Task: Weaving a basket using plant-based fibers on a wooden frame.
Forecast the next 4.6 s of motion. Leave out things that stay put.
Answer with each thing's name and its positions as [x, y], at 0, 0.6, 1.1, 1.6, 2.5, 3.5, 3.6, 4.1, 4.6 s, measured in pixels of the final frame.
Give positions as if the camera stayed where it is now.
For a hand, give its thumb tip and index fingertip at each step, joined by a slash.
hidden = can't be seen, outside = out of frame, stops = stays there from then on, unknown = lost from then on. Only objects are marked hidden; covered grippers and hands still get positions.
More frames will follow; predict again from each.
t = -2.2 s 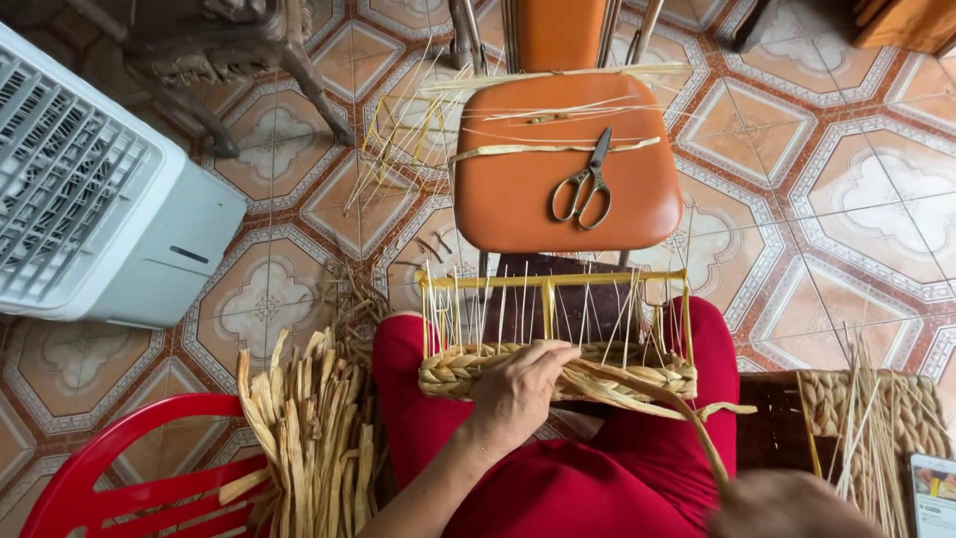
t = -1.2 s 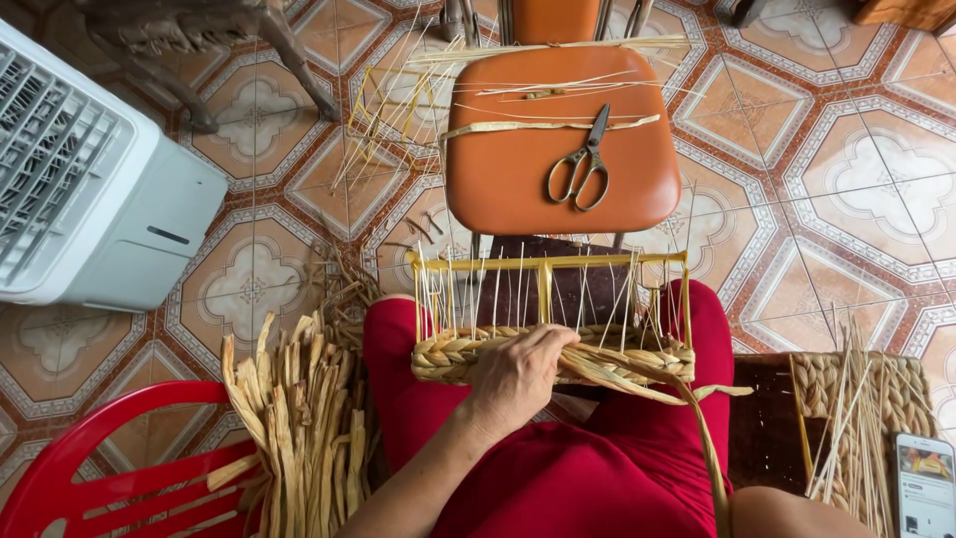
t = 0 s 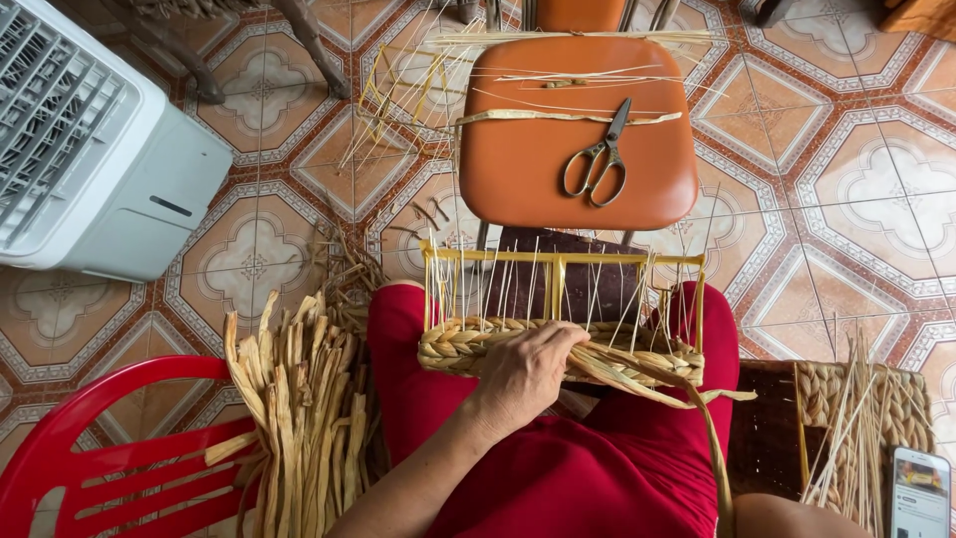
long dried fiber strand: [705, 414] [722, 424] [642, 384] [731, 427] [693, 443] [657, 340] [699, 298] [717, 284] [654, 366]
left hand: [562, 348]/[575, 337] [565, 343]/[580, 328] [559, 342]/[573, 337] [584, 348]/[578, 350] [583, 336]/[593, 342] [605, 355]/[603, 354] [601, 340]/[588, 348] [590, 332]/[591, 329] [605, 340]/[609, 345]
right hand: [876, 360]/[856, 354] [821, 480]/[795, 464] [619, 417]/[624, 406] [811, 289]/[774, 282] [640, 367]/[641, 321] [679, 344]/[678, 315] [654, 368]/[642, 346] [669, 327]/[651, 325] [659, 379]/[667, 362]

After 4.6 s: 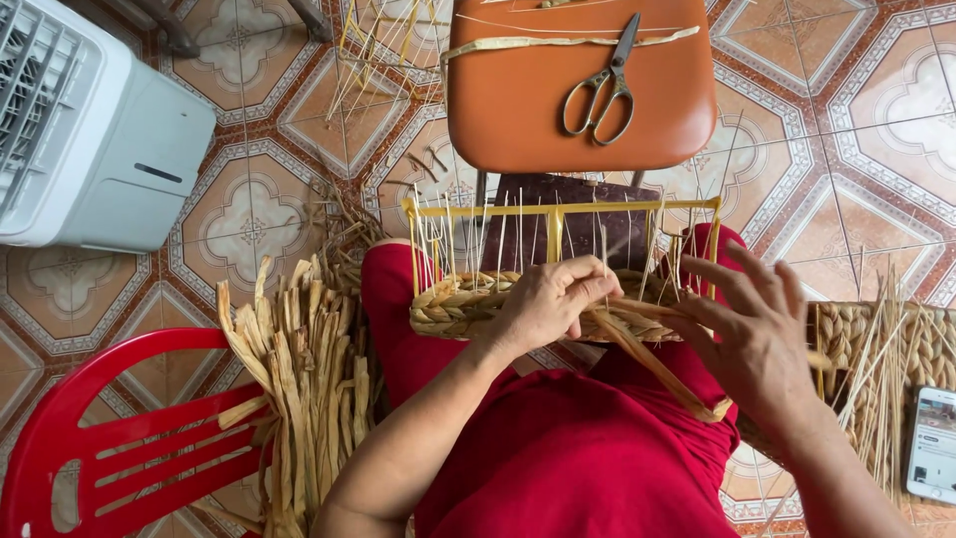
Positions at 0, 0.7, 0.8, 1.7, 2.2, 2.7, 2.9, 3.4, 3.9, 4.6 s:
long dried fiber strand: [665, 314] [687, 313] [690, 287] [760, 246] [694, 319] [707, 302] [693, 306] [718, 250] [676, 305] [697, 316]
left hand: [611, 290]/[616, 295] [628, 304]/[629, 294] [642, 313]/[634, 307] [623, 289]/[628, 290] [624, 281]/[631, 293] [630, 263]/[632, 264] [666, 316]/[654, 310] [644, 297]/[646, 291] [640, 293]/[638, 297] [652, 279]/[656, 290]
right hand: [670, 327]/[679, 309] [739, 326]/[728, 306] [740, 297]/[741, 263] [679, 306]/[667, 274] [714, 331]/[730, 339] [671, 361]/[681, 347] [725, 312]/[722, 293] [703, 267]/[691, 262] [697, 304]/[669, 288] [723, 321]/[721, 327]

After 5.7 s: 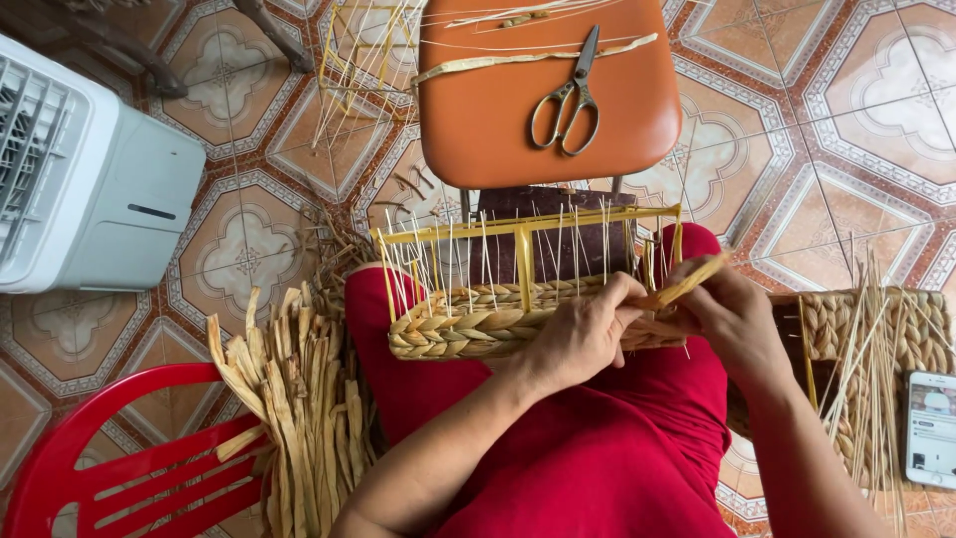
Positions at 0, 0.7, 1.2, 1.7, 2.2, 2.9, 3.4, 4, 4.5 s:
partly woven basket on yellow frame: [535, 288] [533, 288] [536, 287] [540, 283] [552, 290] [554, 283] [546, 279] [538, 293] [538, 293]
long dried fiber strand: [687, 282] [685, 317] [693, 306] [706, 291] [720, 301] [727, 286] [714, 285] [705, 310] [705, 310]
thin pale stick: hidden hidden hidden hidden [527, 11] [497, 23] [512, 33] [486, 101] [735, 53]
thin pale stick: hidden hidden hidden hidden [513, 21] [492, 37] [500, 58] [433, 106] [319, 115]
left hand: [642, 305]/[641, 297] [662, 298]/[669, 299] [611, 312]/[608, 285] [639, 345]/[662, 320] [654, 346]/[668, 327] [654, 335]/[663, 317] [658, 343]/[661, 322] [553, 128]/[561, 116] [415, 77]/[423, 61]
right hand: [677, 292]/[666, 288] [693, 327]/[691, 310] [735, 255]/[727, 247] [597, 43]/[594, 39] [560, 34]/[559, 32] [572, 21]/[574, 21] [583, 46]/[577, 53] [601, 149]/[590, 147] [741, 118]/[723, 111]

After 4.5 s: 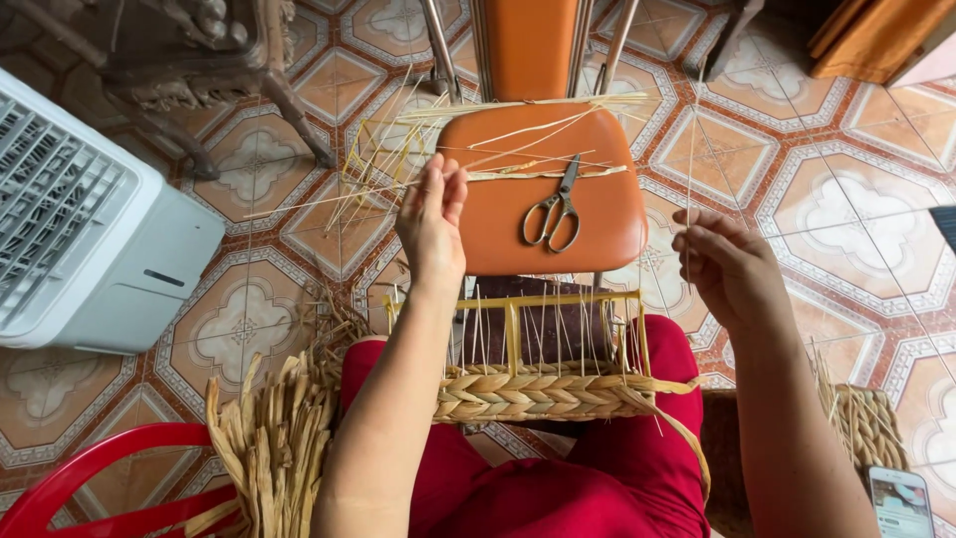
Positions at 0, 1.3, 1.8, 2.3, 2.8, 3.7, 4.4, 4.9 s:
long dried fiber strand: [668, 386] [680, 496] [675, 432] [683, 400] [676, 385] [657, 309] [746, 386] [734, 384]
thin pale stick: [690, 179] [660, 344] [639, 320] [646, 332] [652, 337] [633, 334] [645, 329] [648, 325]
thin pale stick: [351, 194] [536, 206] stops
left hand: [435, 173]/[442, 162] [637, 419]/[640, 414] [640, 377]/[636, 370] [652, 386]/[655, 382] [661, 395]/[650, 396] [650, 372]/[650, 375] [644, 364]/[644, 361] [661, 381]/[670, 377]
right hand: [698, 228]/[684, 221] [674, 384]/[669, 378] [669, 398]/[662, 381] [700, 393]/[701, 385] [689, 384]/[685, 358] [705, 378]/[694, 370] [759, 393]/[724, 390] [696, 387]/[693, 373]

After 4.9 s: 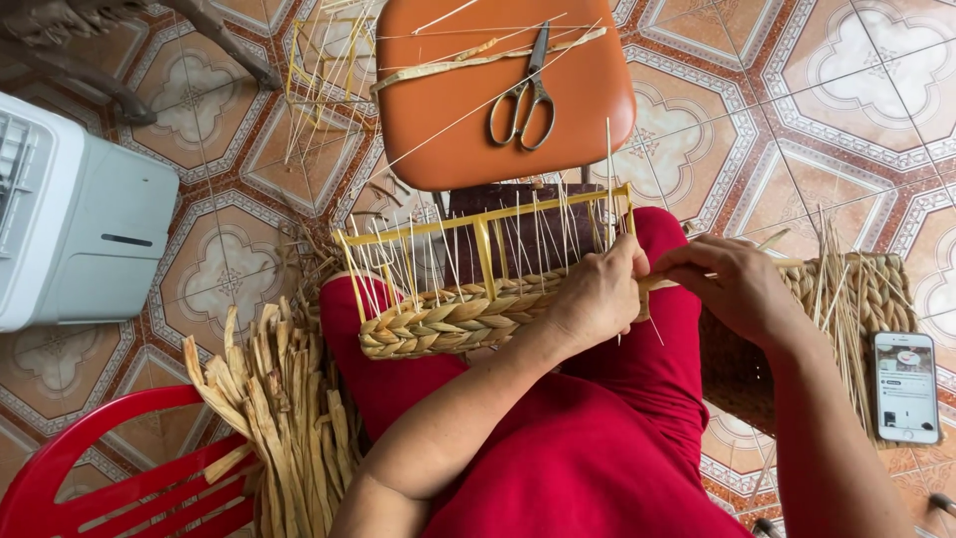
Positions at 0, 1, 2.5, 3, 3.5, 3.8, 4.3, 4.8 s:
partly woven basket on yellow frame: [493, 276] [512, 235] [528, 315] [480, 350] [506, 339] [489, 348] [506, 334] [512, 336]
long dried fiber strand: [710, 266] [693, 276] [459, 491] [424, 519] [433, 519] [442, 515] [408, 520] [408, 520]
left hand: [631, 275]/[640, 270] [518, 237]/[510, 227] [391, 369]/[387, 364] [390, 381]/[381, 373] [390, 363]/[383, 355] [420, 364]/[415, 354] [377, 364]/[387, 337] [375, 369]/[375, 351]
right hand: [670, 275]/[666, 261] [681, 265]/[668, 245] [649, 284]/[662, 238] [459, 368]/[444, 358] [446, 346]/[450, 341] [428, 398]/[410, 374] [474, 388]/[465, 370] [498, 398]/[484, 374]

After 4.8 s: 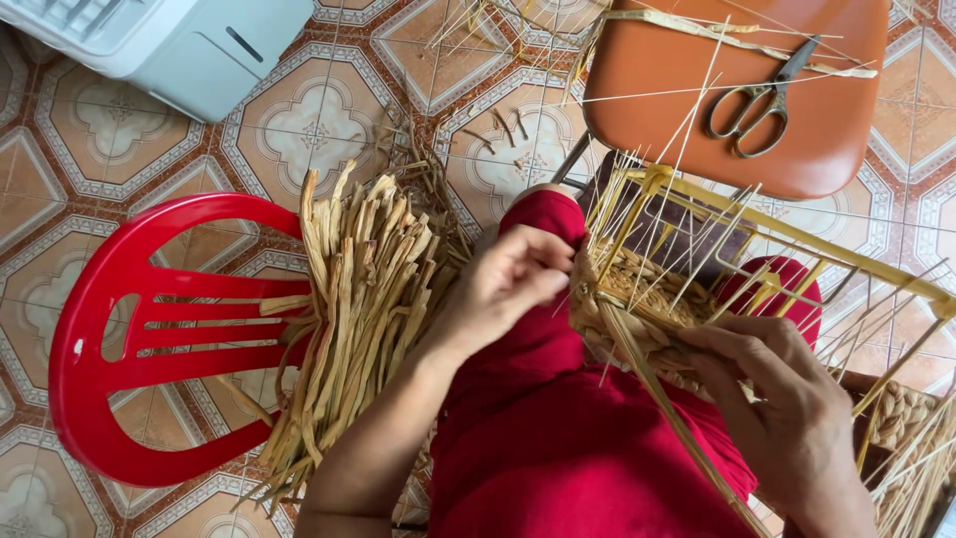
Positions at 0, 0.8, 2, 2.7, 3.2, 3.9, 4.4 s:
partly woven basket on yellow frame: [754, 314] [728, 311] [743, 301] [772, 300] [758, 289] [777, 306] [769, 316]
long dried fiber strand: [680, 426] [680, 426] [680, 426] [680, 426] [720, 416] [700, 410] [651, 369]
long pale fiber strand: hidden hidden hidden [756, 430] [754, 322] [845, 389] [829, 394]
left hand: [561, 280]/[564, 263] [381, 274]/[376, 277] [397, 219]/[394, 228] [733, 281]/[726, 263] [645, 281]/[635, 271] [623, 319]/[625, 309] [654, 295]/[648, 275]
right hand: [694, 364]/[693, 336] [676, 448]/[653, 411] [680, 437]/[651, 400] [776, 247]/[805, 156] unknown

